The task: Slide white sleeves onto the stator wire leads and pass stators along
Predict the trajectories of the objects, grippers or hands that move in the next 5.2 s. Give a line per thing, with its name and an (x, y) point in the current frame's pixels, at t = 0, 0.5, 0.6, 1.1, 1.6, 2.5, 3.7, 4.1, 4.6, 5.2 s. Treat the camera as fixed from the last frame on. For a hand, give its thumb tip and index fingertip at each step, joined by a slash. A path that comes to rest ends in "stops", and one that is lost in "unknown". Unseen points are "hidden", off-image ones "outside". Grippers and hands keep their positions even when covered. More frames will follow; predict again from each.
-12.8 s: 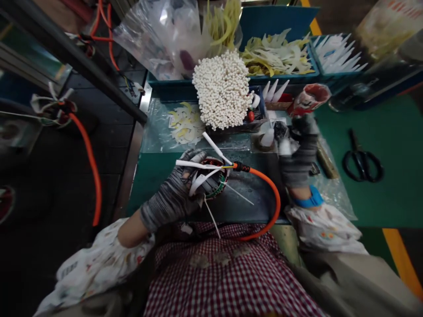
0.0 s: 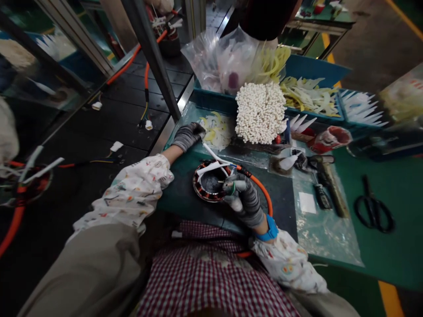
stator with orange cable: (211, 181) (211, 181) (211, 181) (215, 181) (210, 181) (217, 196) (224, 205) (236, 201) (237, 200) (208, 174)
curved pale yellow insulating strip: hidden (199, 127) (207, 151) hidden hidden hidden hidden hidden hidden hidden
left hand: (203, 136)/(203, 133) (200, 137)/(199, 131) (204, 158)/(205, 152) (217, 202)/(221, 195) (200, 213)/(207, 209) unknown
right hand: (225, 196)/(223, 191) (257, 178)/(247, 178) (261, 173)/(248, 171) (262, 177)/(249, 164) (208, 190)/(202, 180) (214, 216)/(203, 212) (229, 211)/(241, 188) (244, 215)/(238, 200) (240, 210)/(235, 190) (216, 175)/(212, 169)

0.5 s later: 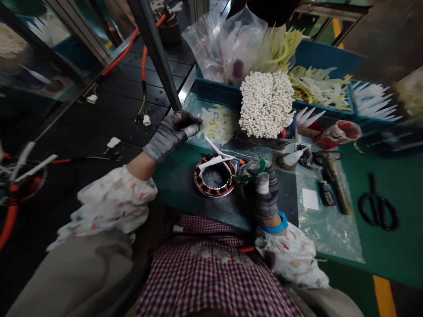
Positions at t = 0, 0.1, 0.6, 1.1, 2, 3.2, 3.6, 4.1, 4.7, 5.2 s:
stator with orange cable: (214, 177) (214, 177) (217, 176) (211, 176) (218, 191) (226, 200) (238, 196) (239, 195) (209, 168) (210, 167)
curved pale yellow insulating strip: (200, 119) (208, 144) hidden hidden hidden hidden hidden hidden hidden hidden
left hand: (202, 129)/(200, 124) (205, 151)/(206, 146) (218, 197)/(222, 190) (200, 207)/(207, 204) unknown
right hand: (260, 173)/(250, 173) (265, 168)/(251, 166) (266, 173)/(252, 159) (208, 185)/(203, 174) (214, 211)/(203, 207) (230, 206)/(243, 183) (245, 210)/(239, 195) (241, 205)/(237, 185) (217, 170)/(213, 163) (271, 150)/(271, 144)

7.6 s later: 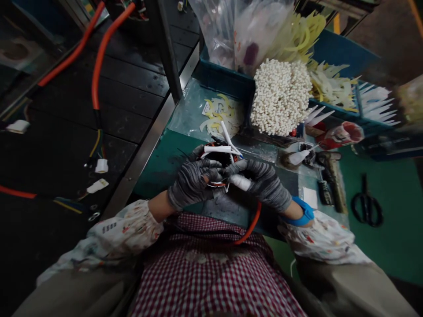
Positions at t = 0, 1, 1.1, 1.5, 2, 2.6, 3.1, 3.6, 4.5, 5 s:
white zip tie: (227, 185) (239, 175) (240, 174) (244, 171) (245, 154) (247, 155) (248, 155) (247, 155) (249, 156) (249, 148)
white zip tie: hidden hidden hidden hidden hidden (267, 139) (241, 198) (228, 170) (224, 187) (221, 177)
left hand: (226, 187)/(222, 178) (203, 174)/(217, 177) (203, 175)/(216, 179) (200, 179)/(208, 179) (219, 187)/(214, 183) (217, 185)/(212, 182) (220, 189)/(213, 184) (215, 192)/(215, 181) (218, 192)/(214, 184) (217, 187)/(214, 184)
right hand: (227, 178)/(225, 176) (224, 163)/(225, 145) (223, 162)/(221, 146) (241, 157)/(244, 138) (246, 132)/(247, 125) (306, 131)/(322, 134) (269, 216)/(268, 216) (223, 184)/(223, 173) (220, 198)/(218, 194) (216, 165)/(214, 168)

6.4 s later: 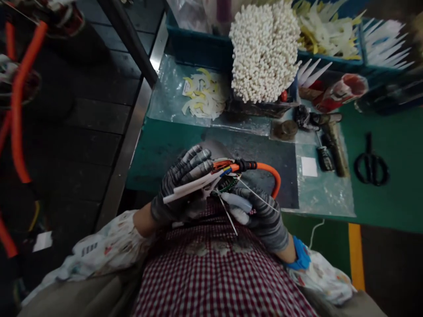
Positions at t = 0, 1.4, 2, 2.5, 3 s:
stator with orange cable: (218, 180) (237, 168) (245, 156) (242, 151) (230, 160)
small white glue bottle: (237, 202) (262, 187) (266, 167) (307, 148) (301, 128)
white zip tie: (256, 195) (262, 171) (270, 168) (275, 165) (257, 185)
white zip tie: (229, 217) (247, 203) (261, 188) (255, 187) (222, 201)
left hand: (208, 199)/(217, 167) (239, 171)/(248, 143) (264, 138)/(253, 132) (265, 138)/(245, 133) (224, 157)/(224, 134)
right hand: (232, 207)/(230, 189) (254, 180)/(252, 178) (256, 163)/(259, 159) (304, 149)/(301, 140) (317, 136)/(325, 114)

